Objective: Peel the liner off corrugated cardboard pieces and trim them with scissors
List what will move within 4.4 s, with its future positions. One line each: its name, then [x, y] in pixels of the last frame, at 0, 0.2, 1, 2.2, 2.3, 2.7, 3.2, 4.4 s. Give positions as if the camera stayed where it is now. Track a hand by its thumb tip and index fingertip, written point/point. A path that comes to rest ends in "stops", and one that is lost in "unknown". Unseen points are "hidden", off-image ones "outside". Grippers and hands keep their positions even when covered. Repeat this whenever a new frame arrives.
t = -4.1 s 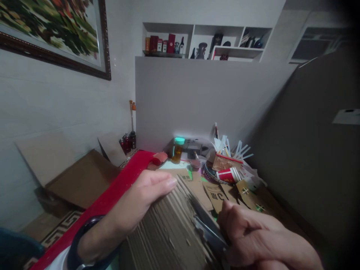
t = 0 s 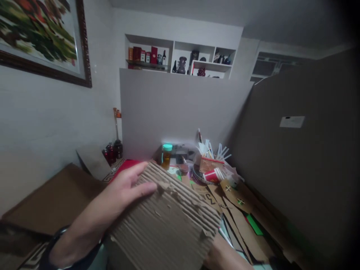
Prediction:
corrugated cardboard piece: [164, 221] [169, 226] [170, 235] [170, 232] [170, 232] [168, 228] [165, 223] [166, 221]
left hand: [162, 181]/[163, 165] [169, 190]/[175, 177] [182, 209]/[180, 185] [177, 197]/[172, 193] [178, 197]/[172, 191] [175, 191]/[172, 186] [165, 181]/[161, 176] [167, 180]/[163, 177]
right hand: [190, 239]/[182, 227] [203, 214]/[198, 210] [196, 213]/[189, 214] [201, 216]/[196, 213] [198, 217]/[190, 212] [199, 217]/[188, 219] [206, 223]/[202, 228] [195, 213]/[190, 203]

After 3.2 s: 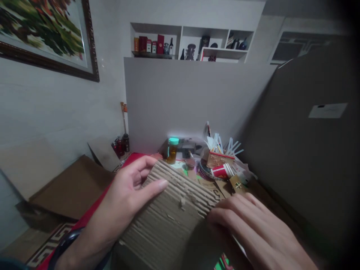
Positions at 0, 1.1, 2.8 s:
right hand: [217, 226]/[212, 230] [203, 213]/[199, 201] unknown

